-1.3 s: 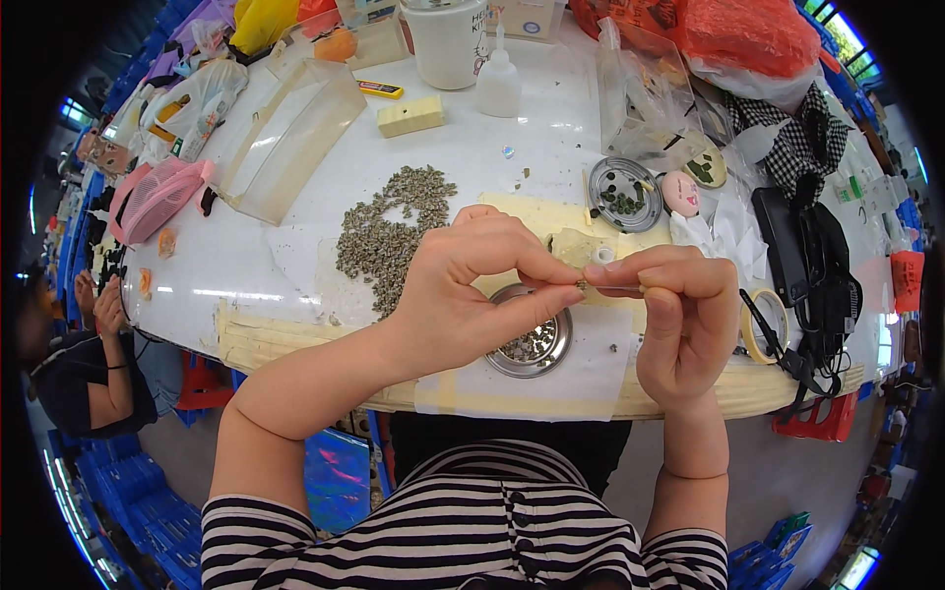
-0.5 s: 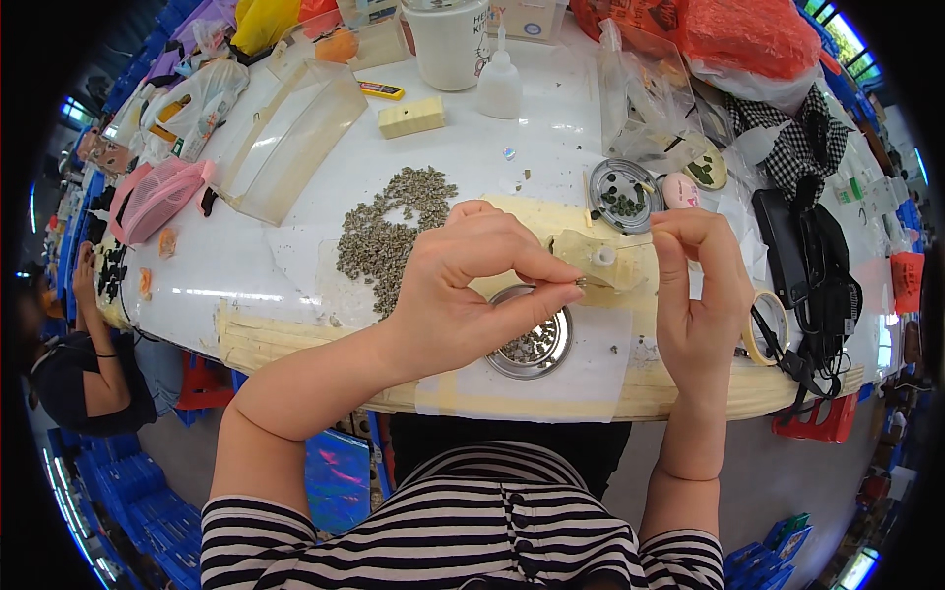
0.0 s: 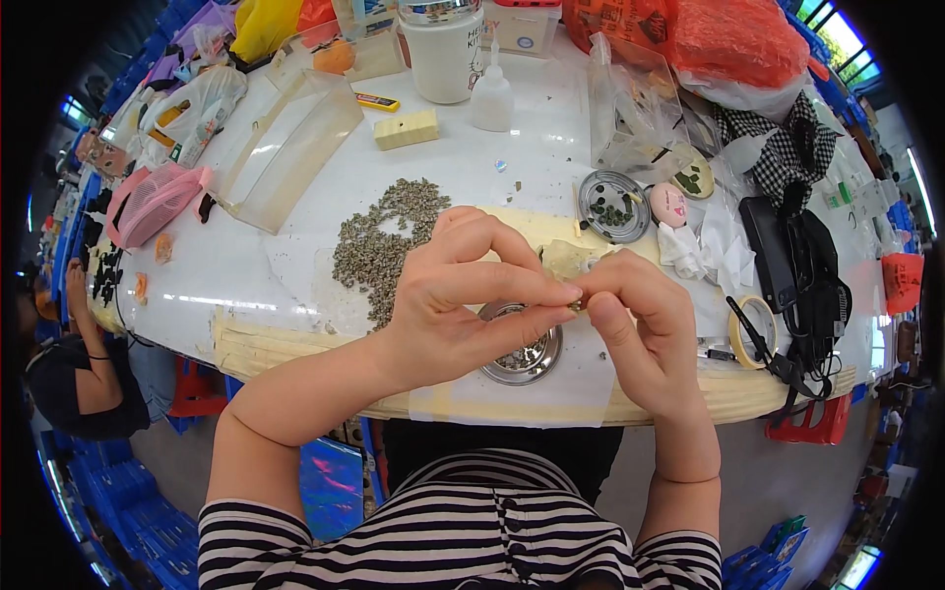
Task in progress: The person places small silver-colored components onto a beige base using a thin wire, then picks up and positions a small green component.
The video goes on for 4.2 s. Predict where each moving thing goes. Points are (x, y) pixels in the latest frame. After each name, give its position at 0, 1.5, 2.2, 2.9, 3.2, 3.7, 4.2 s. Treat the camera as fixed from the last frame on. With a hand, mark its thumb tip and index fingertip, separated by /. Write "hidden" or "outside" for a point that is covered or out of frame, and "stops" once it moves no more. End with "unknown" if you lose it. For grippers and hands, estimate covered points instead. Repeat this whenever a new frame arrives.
small silver metal component: (577, 304) (574, 299) (559, 277) (554, 300) (541, 282) (513, 288) (541, 293)
left hand: (543, 316)/(562, 298) (539, 307)/(561, 290) (529, 288)/(544, 275) (525, 295)/(541, 285) (521, 292)/(529, 279) (508, 292)/(515, 283) (521, 297)/(536, 289)
right hand: (585, 294)/(576, 290) (573, 307)/(560, 298) (570, 305)/(568, 280) (557, 313)/(564, 298) (556, 298)/(561, 278) (539, 306)/(548, 294) (552, 302)/(558, 298)

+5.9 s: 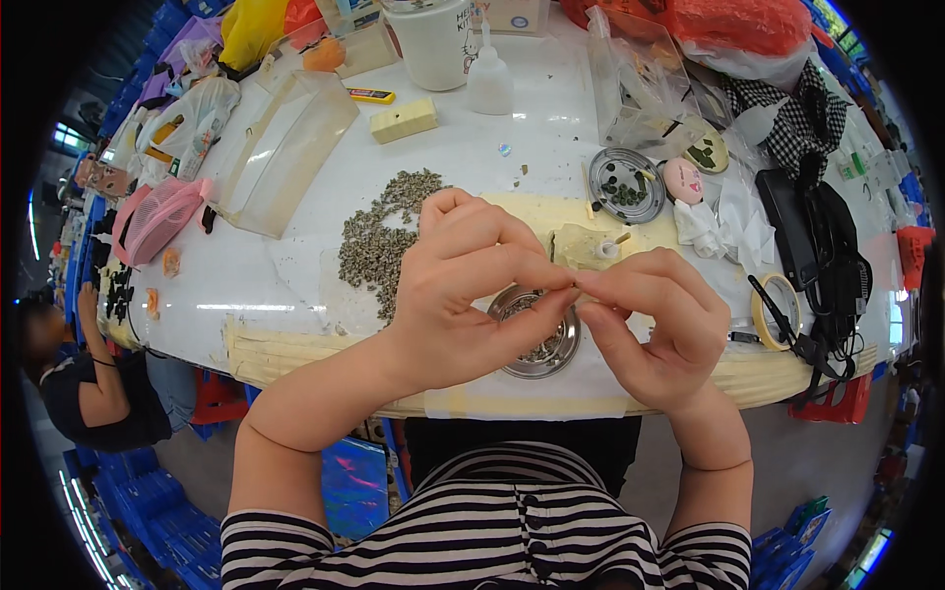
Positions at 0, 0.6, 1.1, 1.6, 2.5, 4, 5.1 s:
small silver metal component: (574, 286) (585, 287) (583, 286) (579, 281) (582, 276) (554, 229) (587, 283)
left hand: (546, 296)/(558, 282) (552, 298)/(572, 277) (555, 297)/(572, 279) (553, 291)/(565, 276) (553, 286)/(568, 273) (534, 237)/(539, 225) (560, 285)/(564, 282)
right hand: (578, 299)/(585, 276) (590, 285)/(584, 279) (587, 288)/(587, 287) (584, 284)/(588, 280) (583, 280)/(593, 275) (565, 350)/(572, 331) (529, 353)/(539, 331)

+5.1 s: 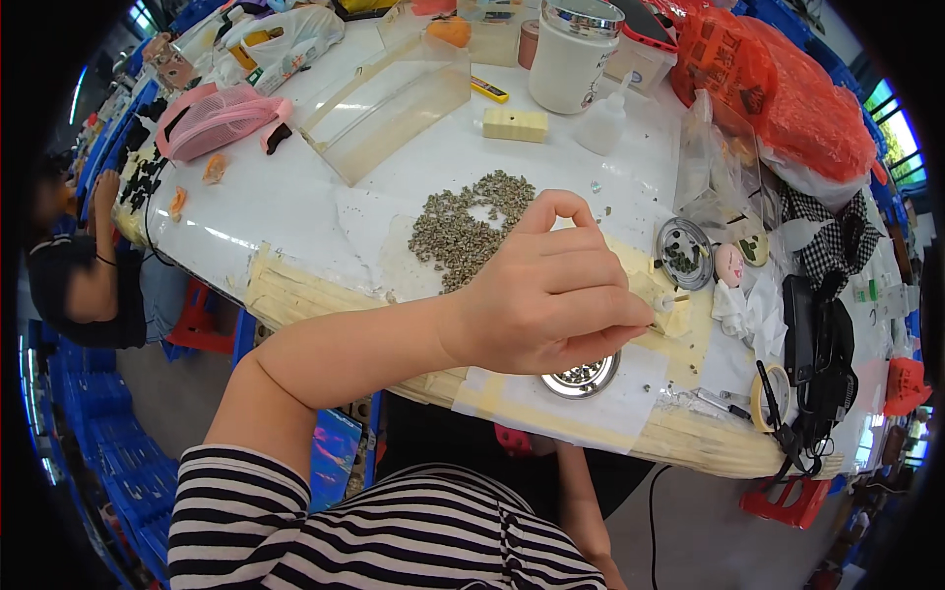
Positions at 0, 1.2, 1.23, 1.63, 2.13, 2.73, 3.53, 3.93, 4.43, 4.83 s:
small silver metal component: (654, 324) (640, 297) (639, 301) (638, 309) (633, 319) (643, 335) (640, 327) (633, 289) (636, 300) (648, 324)
left hand: (627, 320)/(641, 318) (619, 304)/(634, 291) (618, 307)/(634, 293) (615, 318)/(632, 303) (611, 319)/(625, 307) (620, 332)/(640, 320) (617, 329)/(638, 317) (611, 300)/(627, 287) (613, 314)/(632, 294) (620, 319)/(645, 317)
right hand: (530, 378)/(544, 360) (644, 302)/(638, 300) (644, 305)/(637, 303) (640, 318)/(634, 312) (636, 322)/(643, 312) (642, 337)/(646, 331) (639, 331)/(636, 329) (647, 325)/(651, 293) (649, 335)/(639, 297) (649, 329)/(641, 318)

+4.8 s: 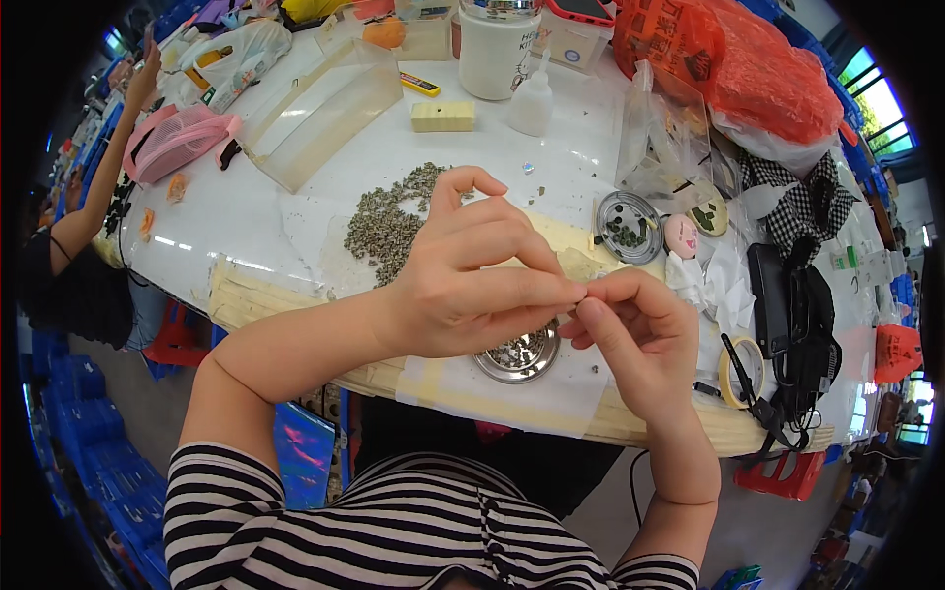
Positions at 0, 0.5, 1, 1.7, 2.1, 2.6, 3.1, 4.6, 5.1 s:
small silver metal component: (580, 301) (613, 266) (580, 314) (572, 279) (576, 287) (573, 276) stops
left hand: (551, 298)/(572, 293) (579, 264)/(599, 265) (551, 324)/(569, 312) (546, 287)/(560, 278) (545, 294)/(563, 284) (543, 286)/(560, 275) (544, 290)/(564, 276) stops
right hand: (582, 306)/(575, 295) (620, 266)/(610, 267) (588, 314)/(575, 307) (586, 310)/(581, 272) (588, 309)/(571, 282) (592, 311)/(585, 273) (586, 310)/(575, 271) (599, 307)/(576, 265) (599, 308)/(575, 268)

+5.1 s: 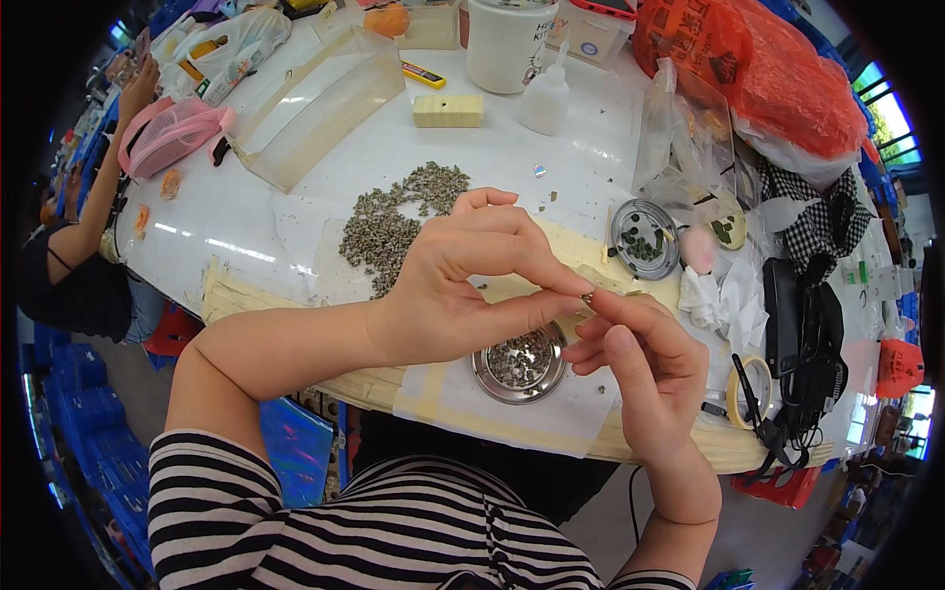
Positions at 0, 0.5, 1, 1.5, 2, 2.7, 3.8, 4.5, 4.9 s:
small silver metal component: (588, 298) (584, 295) (537, 362) hidden hidden hidden hidden hidden hidden
small silver metal component: hidden hidden hidden (476, 229) (510, 217) (576, 326) (585, 319) (582, 321) (575, 300)
left hand: (557, 313)/(574, 300) (559, 313)/(574, 300) (520, 356)/(522, 349) (466, 235)/(453, 226) (499, 231)/(480, 226) (566, 320)/(559, 312) (561, 327)/(570, 324) (546, 326)/(570, 310) (546, 307)/(562, 289)
right hand: (610, 333)/(587, 289) (626, 328)/(603, 282) (635, 330)/(610, 292) (628, 330)/(600, 296) (624, 330)/(598, 300) (566, 341)/(579, 329) (584, 327)/(591, 305) (582, 329)/(590, 312) (588, 330)/(591, 302)

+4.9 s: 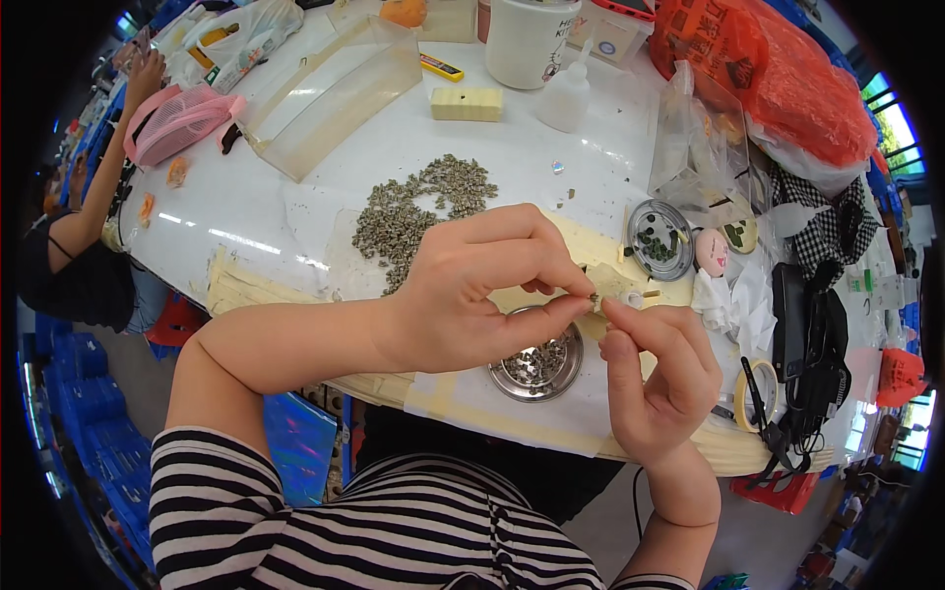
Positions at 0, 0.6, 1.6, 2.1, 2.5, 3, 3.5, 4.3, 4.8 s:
small silver metal component: (595, 298) (590, 300) (594, 312) (594, 314) (593, 314) (593, 313) (592, 310) (603, 346) (596, 313)
thin wire applicator: (648, 294) (648, 294) (629, 319) (627, 320) (626, 320) (624, 323) (653, 298) stops
right hand: (606, 329)/(611, 301) (679, 293)/(684, 280) (652, 322)/(665, 314) (649, 323)/(662, 314) (647, 321)/(661, 313) (639, 330)/(656, 315) (670, 290)/(682, 298) (605, 343)/(593, 336) (619, 337)/(620, 319)

